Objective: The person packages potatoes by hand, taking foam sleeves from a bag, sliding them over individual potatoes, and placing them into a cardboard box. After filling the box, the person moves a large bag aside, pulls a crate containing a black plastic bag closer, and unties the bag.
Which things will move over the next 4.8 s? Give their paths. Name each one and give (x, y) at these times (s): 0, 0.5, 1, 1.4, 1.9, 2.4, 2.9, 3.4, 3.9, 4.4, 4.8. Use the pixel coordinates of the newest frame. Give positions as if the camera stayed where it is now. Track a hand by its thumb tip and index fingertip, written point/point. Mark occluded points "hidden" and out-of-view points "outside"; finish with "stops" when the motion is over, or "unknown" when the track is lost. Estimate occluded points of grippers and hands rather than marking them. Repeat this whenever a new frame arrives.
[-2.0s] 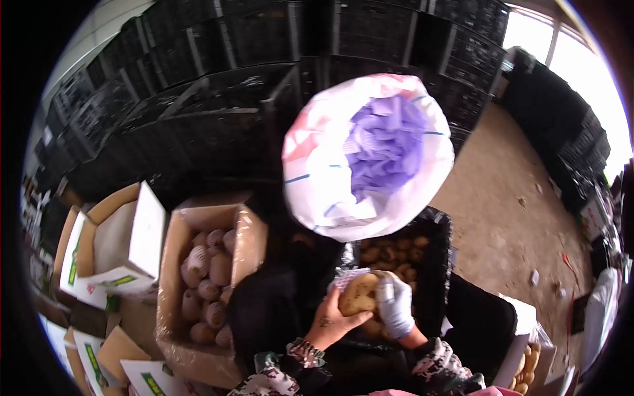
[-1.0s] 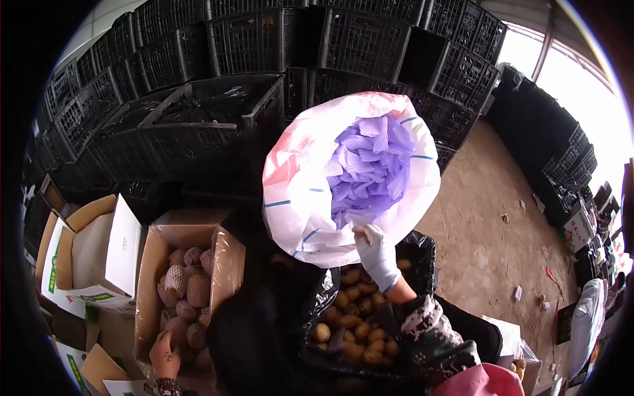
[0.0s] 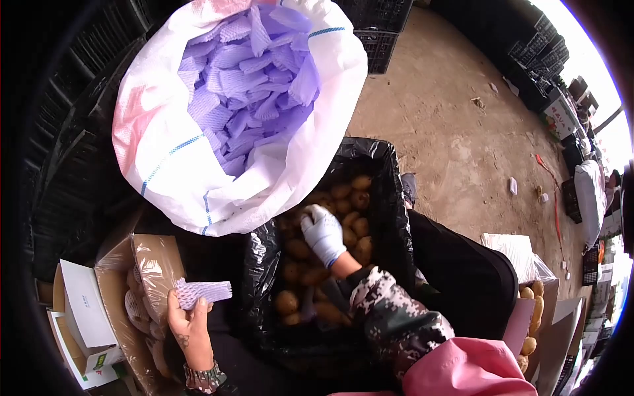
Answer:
yellow potato: hidden hidden hidden hidden hidden hidden (319, 288) (288, 277) (138, 290) (127, 280) (127, 280)
purple foam net sleeve: (203, 292) (210, 305) (217, 301) (229, 293) (218, 273) (238, 260) (252, 260) (280, 262) (134, 286) (127, 279) (127, 279)
left hand: (201, 299)/(189, 286) (209, 287)/(199, 275) (200, 290)/(196, 280) (207, 293)/(211, 283) (196, 294)/(195, 279) (208, 293)/(214, 284) (224, 307)/(226, 292) (244, 350)/(254, 307) (134, 328)/(140, 297) (250, 307)/(248, 303) (273, 319)/(260, 302)
right hand: (299, 216)/(301, 215) (275, 241)/(273, 225) (313, 265)/(316, 270) (305, 234)/(311, 226) (318, 313)/(314, 275) (320, 325)/(319, 280) (308, 299)/(308, 279) (266, 326)/(256, 311) (294, 306)/(294, 299) (286, 299)/(286, 293) (284, 297)/(282, 298)

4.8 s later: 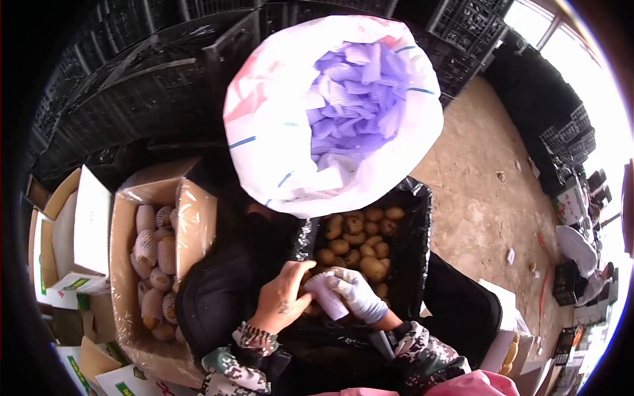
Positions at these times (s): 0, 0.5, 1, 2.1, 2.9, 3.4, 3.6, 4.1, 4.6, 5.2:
yellow potato: hidden hidden hidden (337, 288) (314, 283) (286, 266) (277, 264) (149, 258) (137, 287) (137, 287)
purple foam net sleeve: (326, 295) (304, 295) (289, 320) (290, 268) (310, 258) (305, 254) (292, 265) (145, 254) (138, 284) (138, 284)
purple foam net sleeve: hidden hidden hidden hidden hidden hidden hidden hidden (320, 300) (322, 284)
left hand: (315, 294)/(310, 275) (303, 278)/(298, 267) (299, 283)/(297, 276) (293, 279)/(290, 272) (307, 311)/(326, 286) (295, 290)/(281, 261) (285, 284)/(271, 260) (166, 259)/(184, 237) (253, 261)/(264, 261) (316, 291)/(311, 284)
right hand: (328, 278)/(322, 280) (348, 220)/(356, 214) (340, 214)/(339, 210) (355, 262)/(343, 257) (341, 287)/(332, 281) (343, 271)/(331, 277) (322, 288)/(312, 287) (330, 288)/(336, 280) (331, 305)/(330, 300) (337, 258)/(337, 258)

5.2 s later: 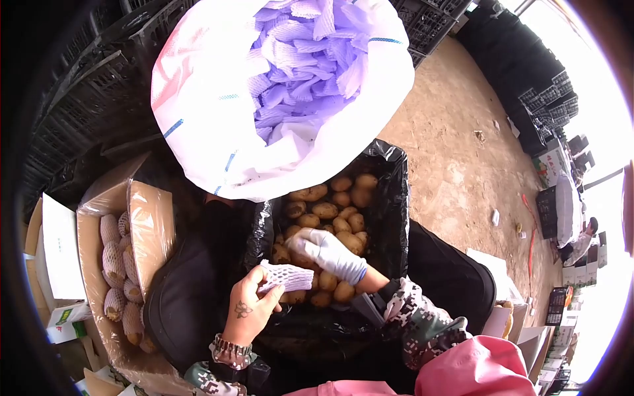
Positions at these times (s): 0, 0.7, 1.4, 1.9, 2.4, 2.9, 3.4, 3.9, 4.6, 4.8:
yellow potato: hidden hidden (270, 291) (106, 309) (110, 312) (114, 315) (158, 349) hidden hidden hidden
purple foam net sleeve: (286, 277) (259, 263) (297, 273) (108, 309) (110, 310) (111, 311) (156, 347) hidden hidden hidden
purple foam net sleeve: hidden hidden hidden hidden hidden (451, 179) (177, 347) (151, 355) hidden hidden
left hand: (280, 287)/(275, 278) (254, 272)/(258, 264) (262, 308)/(254, 271) (109, 312)/(87, 299) (150, 300)/(132, 282) (121, 316)/(95, 305) (164, 365)/(148, 349) (159, 377)/(148, 367) (262, 311)/(251, 298) (264, 305)/(260, 298)
right hand: (301, 244)/(302, 243) (349, 210)/(358, 205) (314, 276)/(302, 278) (439, 212)/(439, 209) (404, 253)/(408, 250) (451, 171)/(448, 170) (149, 335)/(141, 303) (193, 336)/(186, 297) (397, 211)/(401, 210) (390, 221)/(391, 221)

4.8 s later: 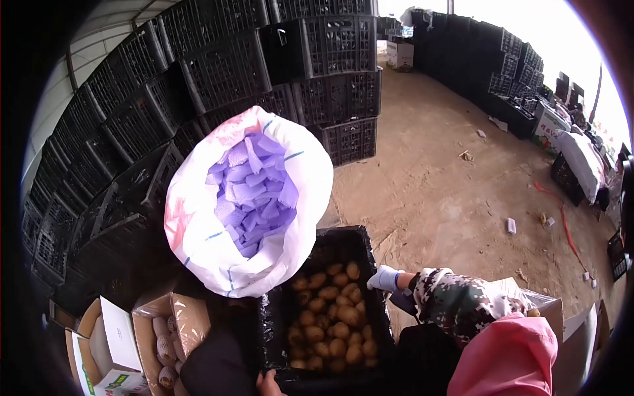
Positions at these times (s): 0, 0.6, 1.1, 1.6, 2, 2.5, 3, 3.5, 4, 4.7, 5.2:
large white woven sack of foam sleeves: (249, 202) (321, 196) (340, 212) (361, 189) stops
black lined crate of loose potatoes: (325, 312) (426, 257) (475, 243) (474, 233) stops
black plastic crate holding a tied bag: (134, 208) (134, 208) (134, 208) (134, 208) (134, 208) (134, 208) (134, 208) (141, 213) (154, 209) (184, 220) (260, 226)
knotted black plastic bag: (129, 197) (129, 197) (129, 197) (129, 197) (129, 197) (129, 197) (129, 197) (128, 204) (145, 206) (182, 215) (260, 220)
left hand: (271, 368)/(271, 365) (311, 250)/(276, 224) (315, 287)/(311, 258) (228, 346)/(221, 324) outside (178, 347)/(179, 343) (138, 283)/(139, 272) (151, 246)/(153, 252) (140, 266)/(151, 264) (131, 234)/(112, 235) (208, 220)/(194, 203)
right hand: (367, 288)/(374, 287) (475, 249)/(476, 249) (517, 249)/(528, 245) (364, 238)/(357, 232) (304, 300)/(307, 286) (298, 299)/(295, 291) (171, 166)/(170, 172) (158, 168)/(159, 171) (166, 191)/(170, 191) (246, 222)/(246, 227) (319, 256)/(317, 260)

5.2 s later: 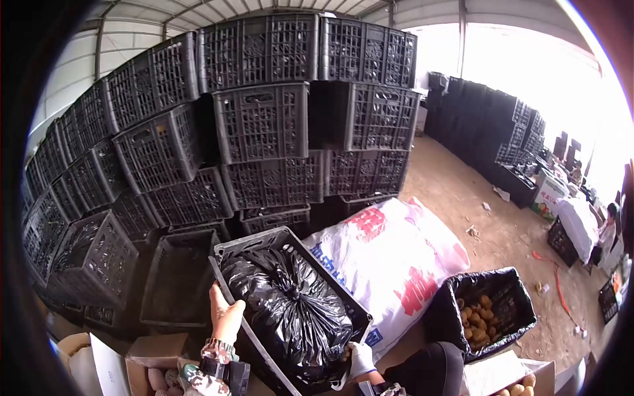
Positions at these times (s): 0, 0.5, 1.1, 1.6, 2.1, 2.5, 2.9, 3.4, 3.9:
black plastic crate holding a tied bag: (289, 307) (306, 337) (292, 352) (301, 364) stops
knotted black plastic bag: (291, 302) (300, 338) (289, 350) (296, 366) (295, 359) (298, 363) (302, 364) (303, 365) (297, 366)
left hand: (239, 302)/(222, 278) (252, 340)/(233, 338) outside outside (293, 357)/(286, 351) (295, 355)/(293, 352) (301, 362)/(296, 357) (296, 362)/(294, 360) (276, 358)/(273, 348)
right hand: (349, 341)/(348, 346) (356, 370)/(362, 366) (362, 375)/(366, 361) (363, 374)/(371, 372) (318, 359)/(311, 351) (305, 344)/(303, 342) (309, 348)/(307, 347) (327, 339)/(323, 337) (305, 365)/(304, 348)

